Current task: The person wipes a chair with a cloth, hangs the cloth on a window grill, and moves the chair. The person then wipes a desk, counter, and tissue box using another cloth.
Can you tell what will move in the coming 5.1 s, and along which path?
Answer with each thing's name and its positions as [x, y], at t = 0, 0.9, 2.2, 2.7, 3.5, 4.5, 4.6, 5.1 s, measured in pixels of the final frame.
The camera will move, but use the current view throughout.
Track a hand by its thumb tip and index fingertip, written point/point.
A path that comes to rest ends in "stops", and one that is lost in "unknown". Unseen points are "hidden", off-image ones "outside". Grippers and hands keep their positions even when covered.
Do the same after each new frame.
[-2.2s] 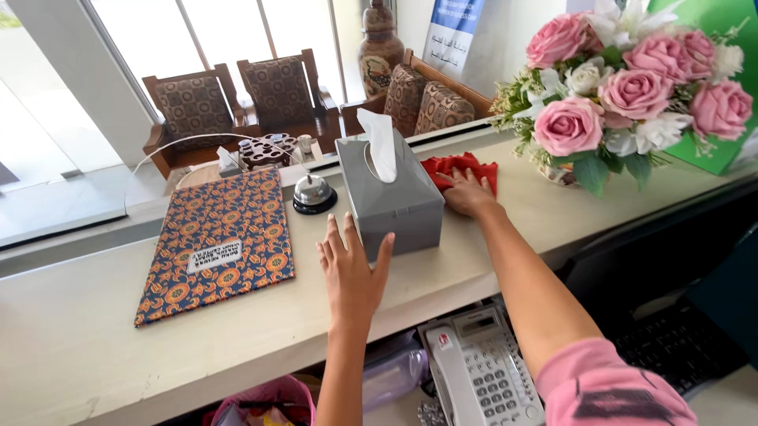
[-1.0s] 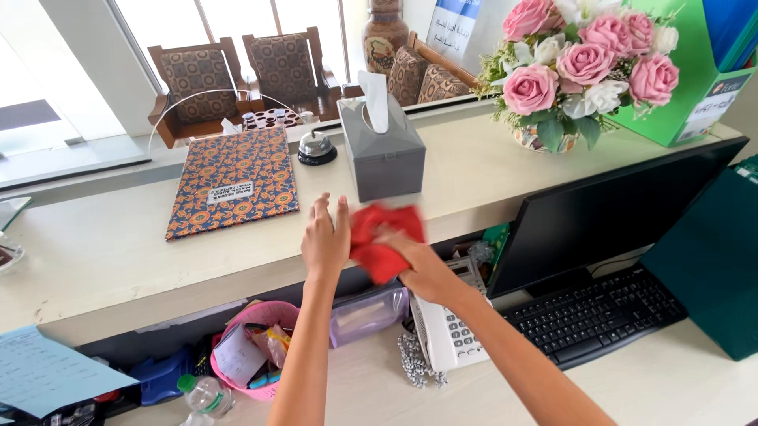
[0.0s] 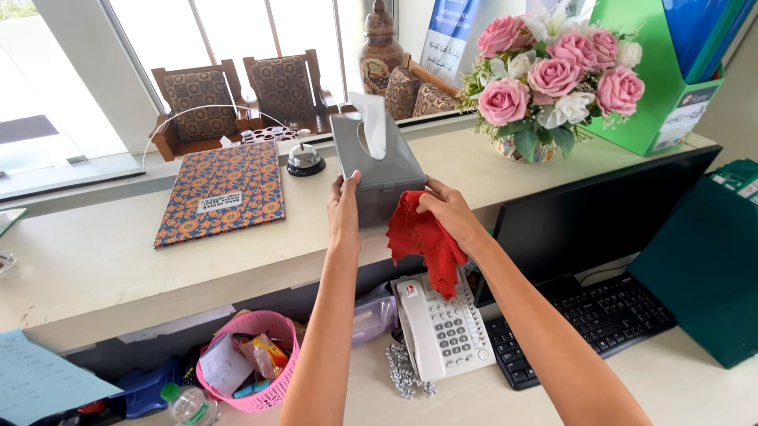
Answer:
gray tissue box: [378, 168] outside outside outside outside outside outside outside
red cleaning cloth: [424, 241] outside outside outside outside outside outside outside
left hand: [355, 177]/[346, 174] outside/[378, 423] outside outside outside outside outside [352, 417]/[327, 394]
right hand: [422, 205]/[409, 183] outside outside outside outside outside outside outside

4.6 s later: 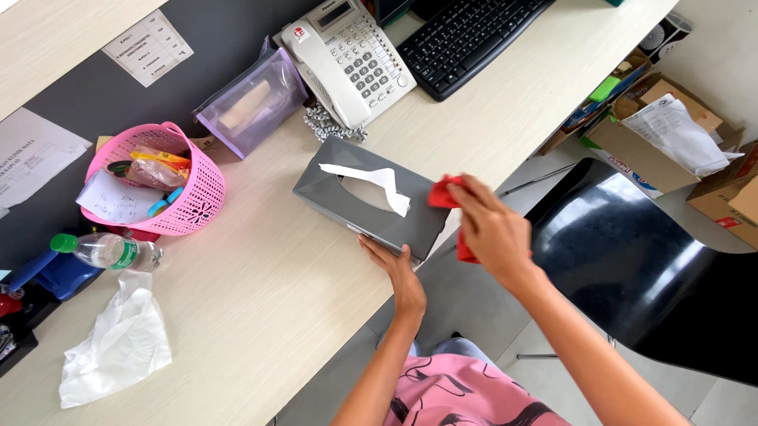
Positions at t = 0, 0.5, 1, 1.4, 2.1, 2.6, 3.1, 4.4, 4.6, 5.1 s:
red cleaning cloth: [456, 213] [446, 278] [431, 216] [338, 246] [355, 219] [346, 227] [373, 220] [412, 143] stops
left hand: [403, 245]/[360, 236] [293, 196]/[261, 192] [323, 239]/[314, 234] [322, 242]/[316, 232] [325, 244]/[320, 235] [327, 243]/[322, 234] [329, 244]/[323, 235] [362, 200]/[361, 189] [372, 199]/[369, 190] [370, 208]/[370, 200]
right hand: [464, 220]/[452, 197] [462, 258]/[457, 242] [464, 217]/[466, 194] [380, 257]/[370, 238] [413, 234]/[403, 214] [398, 242]/[398, 229] [419, 231]/[421, 218] [415, 192]/[418, 168] [411, 200]/[401, 182] [405, 192]/[399, 187]

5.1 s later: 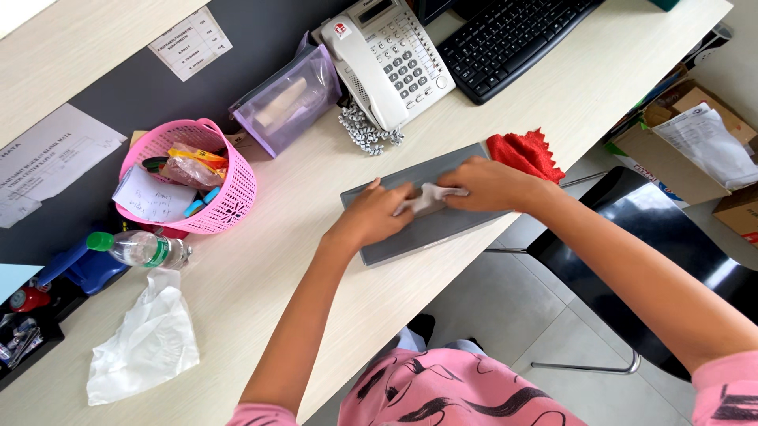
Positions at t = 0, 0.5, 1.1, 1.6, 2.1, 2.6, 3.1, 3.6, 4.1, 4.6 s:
gray tissue box: [426, 202] [426, 202] [426, 202] [426, 202] [426, 202] [426, 202] [426, 202] [407, 204] outside outside
left hand: [408, 213]/[407, 204] [388, 205]/[384, 193] [389, 215]/[368, 179] [410, 211]/[396, 162] [418, 206]/[423, 150] [408, 234]/[402, 175] [365, 236]/[325, 208] [336, 217]/[320, 201] outside outside
right hand: [445, 197]/[438, 191] [465, 188]/[470, 176] [473, 191]/[477, 141] [448, 186]/[445, 147] [464, 202]/[441, 185] [476, 201]/[473, 188] [517, 165]/[501, 158] [513, 184]/[490, 177] [435, 116]/outside outside

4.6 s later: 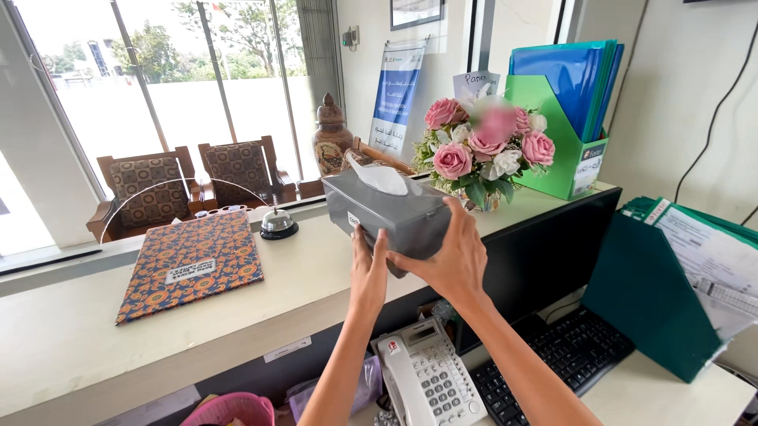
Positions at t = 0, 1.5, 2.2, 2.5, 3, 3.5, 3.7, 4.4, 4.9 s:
gray tissue box: [386, 214] [397, 206] stops
red cleaning cloth: outside outside outside outside outside outside outside outside [368, 266]
left hand: [380, 235]/[355, 227] [399, 228]/[370, 222] [446, 376]/[436, 384] outside outside outside outside outside [244, 299]/[216, 283]
right hand: [389, 257]/[451, 194] [385, 245]/[436, 204] [493, 365]/[509, 336] outside outside outside outside outside [365, 277]/[368, 247]

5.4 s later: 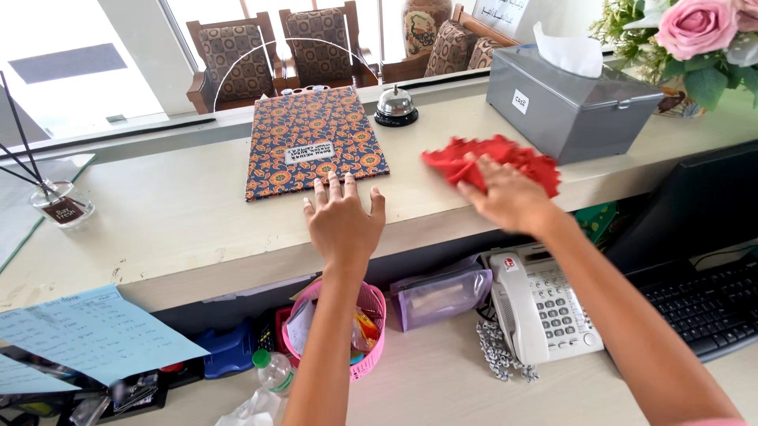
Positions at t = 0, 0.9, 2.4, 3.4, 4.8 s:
red cleaning cloth: [491, 164] [490, 150] [488, 243] [487, 228] [471, 401]
left hand: [373, 191]/[347, 175] [371, 192]/[348, 176] [335, 181]/[318, 154] [354, 258]/[353, 232] outside/[343, 418]
right hand: [462, 187]/[470, 155] [506, 127]/[506, 140] [459, 181]/[460, 206] [504, 200]/[509, 218] [439, 401]/[451, 369]

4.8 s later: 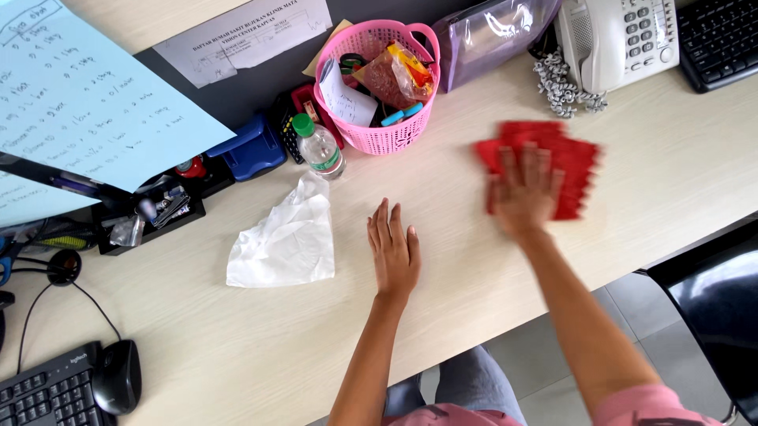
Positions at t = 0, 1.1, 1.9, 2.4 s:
red cleaning cloth: [537, 169] [622, 222] [520, 204] [588, 239]
left hand: [412, 229]/[398, 205] [411, 224]/[403, 206] [410, 228]/[405, 213] [372, 217]/[382, 217]
right hand: [492, 181]/[504, 150] [566, 227]/[582, 196] [472, 226]/[492, 193] [534, 241]/[551, 211]

